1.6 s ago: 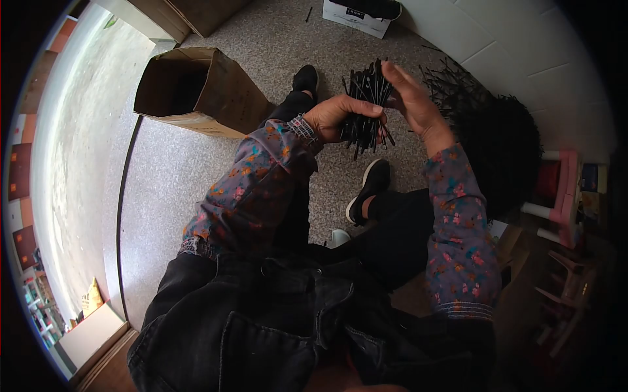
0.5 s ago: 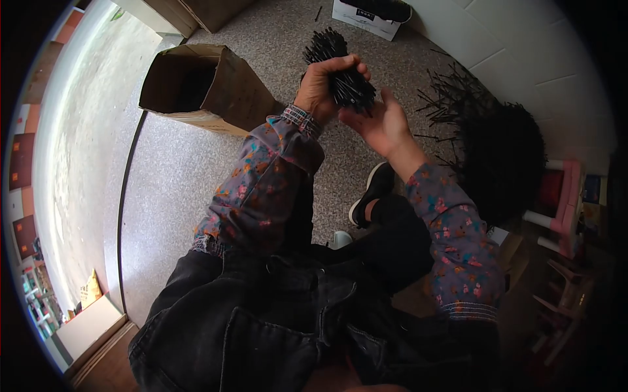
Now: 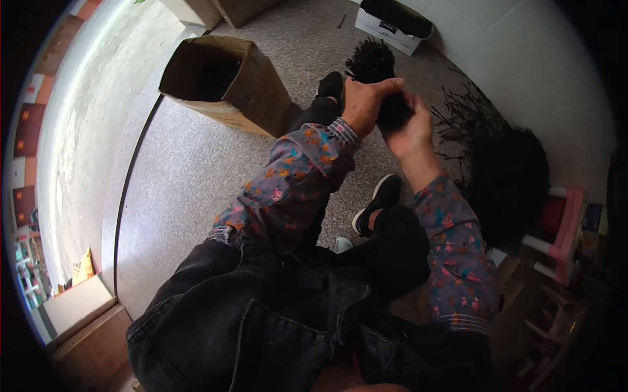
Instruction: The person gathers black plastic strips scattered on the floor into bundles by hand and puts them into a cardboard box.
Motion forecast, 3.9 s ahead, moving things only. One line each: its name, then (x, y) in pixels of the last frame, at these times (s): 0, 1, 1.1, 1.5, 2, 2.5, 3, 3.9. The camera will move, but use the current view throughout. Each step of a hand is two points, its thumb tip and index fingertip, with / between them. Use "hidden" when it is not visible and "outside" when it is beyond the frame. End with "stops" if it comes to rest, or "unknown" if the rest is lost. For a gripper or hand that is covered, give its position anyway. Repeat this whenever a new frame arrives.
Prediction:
large bundle of black plastic strips: (381, 83) (221, 75) (226, 77) (223, 82) hidden hidden hidden hidden
left hand: (398, 86)/(398, 85) (211, 81)/(204, 77) (214, 85)/(207, 80) (223, 80)/(210, 76) (201, 68)/(193, 57) (323, 117)/(326, 102) (358, 128)/(362, 121) (402, 118)/(399, 112)
right hand: (417, 97)/(391, 87) (424, 81)/(407, 88) (427, 82)/(410, 88) (422, 86)/(410, 95) (434, 88)/(423, 96) (445, 78)/(436, 85) (476, 97)/(467, 100) (409, 234)/(420, 225)

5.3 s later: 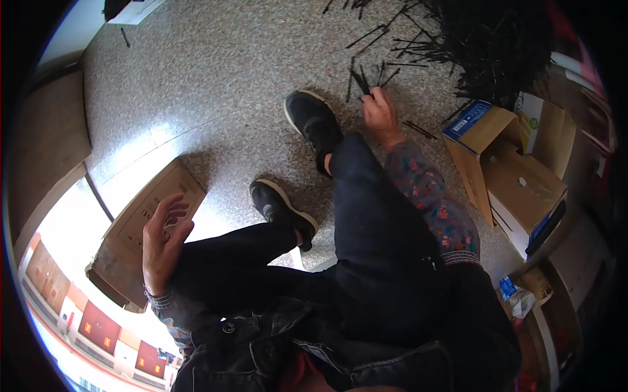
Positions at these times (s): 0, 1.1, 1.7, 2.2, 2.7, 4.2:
small bundle of black plastic strips: (369, 86) (369, 76) (385, 78) (392, 68) (421, 74) (400, 93)
right hand: (369, 101)/(369, 98) (366, 75)/(371, 76) (381, 78)/(386, 82) (383, 69)/(389, 73) (413, 69)/(416, 74) (388, 92)/(396, 95)

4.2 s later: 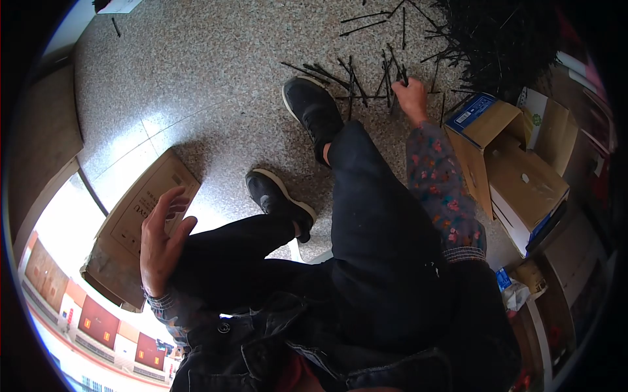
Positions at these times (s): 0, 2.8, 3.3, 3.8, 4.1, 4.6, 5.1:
small bundle of black plastic strips: (403, 81) (439, 122) (425, 136) (415, 105) (413, 125) (370, 86) (413, 71)
right hand: (391, 80)/(399, 84) (432, 122)/(432, 123) (419, 118)/(419, 125) (408, 89)/(410, 93) (400, 129)/(401, 133) (359, 89)/(374, 89) (393, 76)/(401, 86)

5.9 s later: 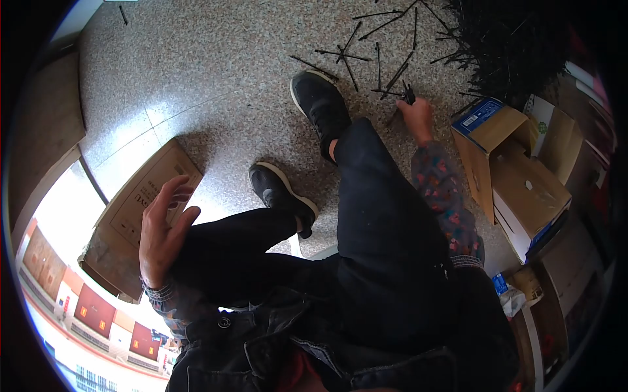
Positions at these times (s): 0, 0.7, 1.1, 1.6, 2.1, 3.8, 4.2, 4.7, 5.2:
small bundle of black plastic strips: (408, 98) hidden hidden hidden (431, 78) (344, 55) (326, 68) (413, 21) (377, 55)
left hand: (195, 210)/(187, 177) (192, 215)/(179, 189) (191, 213)/(180, 182) (190, 214)/(178, 184) (197, 209)/(188, 179) stops
right hand: (399, 104)/(405, 104) (400, 97)/(404, 79) (404, 80)/(412, 65) (404, 81)/(416, 71) (412, 80)/(418, 88) (338, 65)/(342, 56) (324, 72)/(313, 57) (403, 23)/(413, 23) (383, 61)/(384, 49)

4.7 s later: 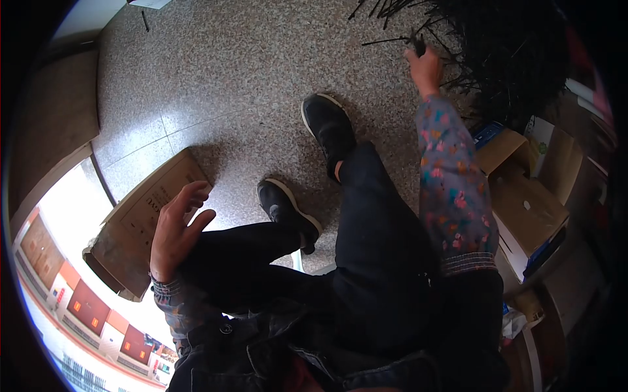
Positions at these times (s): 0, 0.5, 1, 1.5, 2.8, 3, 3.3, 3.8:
small bundle of black plastic strips: (418, 48) (383, 81) (401, 109) (369, 114) (392, 141) (426, 138) (433, 131) (452, 72)
right hand: (408, 49)/(418, 50) (389, 87)/(390, 75) (390, 113)/(396, 110) (371, 118)/(357, 104) (379, 145)/(387, 135) (415, 139)/(424, 134) (428, 136)/(434, 134) (450, 77)/(452, 68)

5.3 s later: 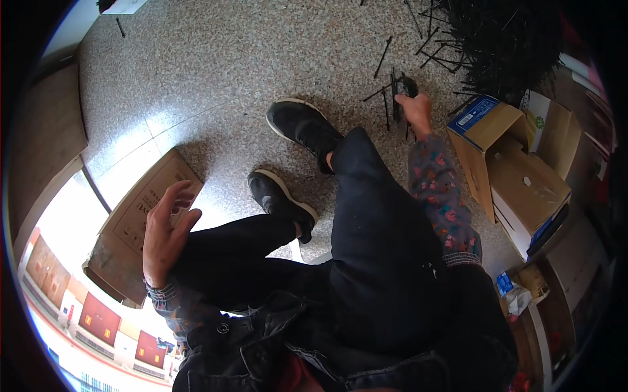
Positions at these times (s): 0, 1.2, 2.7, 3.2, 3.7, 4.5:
small bundle of black plastic strips: (405, 92) (424, 99) (398, 82) (400, 43) (422, 49) (384, 85)
right hand: (397, 95)/(403, 98) (411, 100)/(414, 100) (392, 87)/(400, 81) (387, 49)/(395, 52) (421, 58)/(426, 48) (385, 92)/(390, 76)

